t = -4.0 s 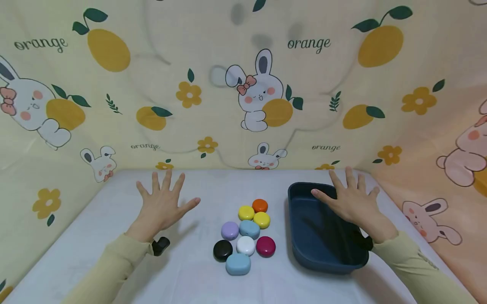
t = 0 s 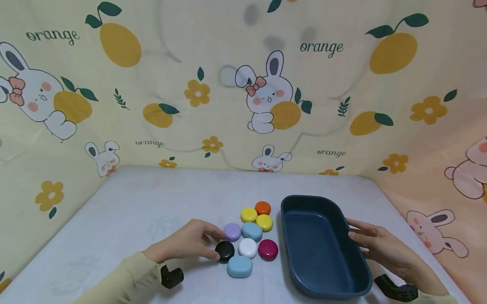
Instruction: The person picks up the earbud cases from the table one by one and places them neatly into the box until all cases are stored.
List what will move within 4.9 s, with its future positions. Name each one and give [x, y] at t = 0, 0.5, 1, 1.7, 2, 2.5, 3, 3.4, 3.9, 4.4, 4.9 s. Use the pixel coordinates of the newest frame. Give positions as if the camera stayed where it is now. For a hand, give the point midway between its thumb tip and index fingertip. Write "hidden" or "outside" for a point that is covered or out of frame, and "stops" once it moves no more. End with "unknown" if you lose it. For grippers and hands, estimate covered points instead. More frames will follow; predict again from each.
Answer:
black round earbud case: [224, 251] [224, 251] [224, 251] [220, 246] [228, 237] [264, 208] [291, 202] [296, 205] [296, 205] [306, 245] [306, 245]
left hand: [228, 247] [231, 250] [230, 251] [227, 245] [235, 235] [269, 207] [294, 200] [298, 203] [298, 203] [291, 198] [260, 203]

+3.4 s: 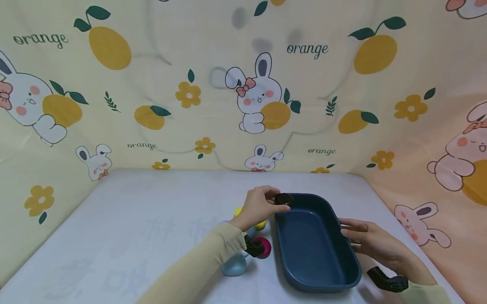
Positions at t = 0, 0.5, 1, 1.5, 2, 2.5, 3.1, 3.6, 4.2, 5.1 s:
black round earbud case: [283, 200] [283, 200] [292, 239] stops
left hand: [289, 200] [289, 200] [282, 196] [251, 201] [237, 233] [231, 249] [234, 256] [236, 261] [238, 265] [239, 259]

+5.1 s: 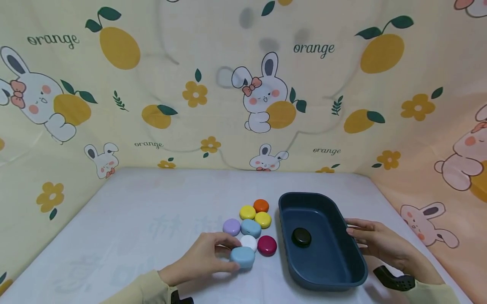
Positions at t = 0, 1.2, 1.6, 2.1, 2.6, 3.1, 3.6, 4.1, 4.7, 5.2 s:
light blue oval earbud case: [243, 258] [267, 218] [271, 208] [278, 204] [282, 202] [288, 203] [292, 204] stops
left hand: [245, 256] [269, 218] [274, 209] [281, 204] [284, 202] [290, 202] [294, 203] stops

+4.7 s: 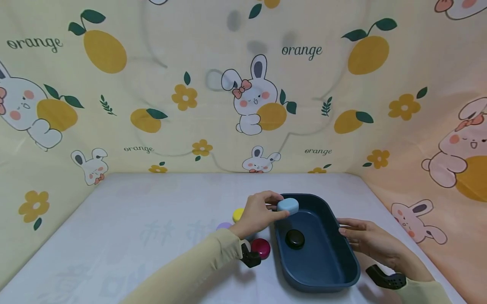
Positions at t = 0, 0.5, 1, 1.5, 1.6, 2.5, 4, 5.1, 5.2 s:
light blue oval earbud case: [288, 206] [287, 206] [283, 223] stops
left hand: [290, 206] [290, 205] [288, 203] [280, 201] [277, 201] [257, 210] [231, 220] [228, 222] [228, 223]

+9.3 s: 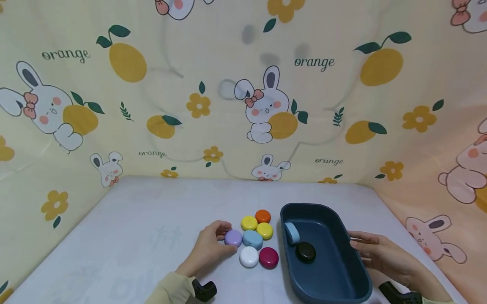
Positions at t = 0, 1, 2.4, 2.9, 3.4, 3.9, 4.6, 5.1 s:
lavender round earbud case: [233, 238] [234, 237] [233, 231] [239, 227] [260, 219] [284, 215] [297, 215] [300, 216]
left hand: [240, 237] [240, 236] [239, 230] [246, 225] [267, 218] [290, 214] [303, 215] [306, 216]

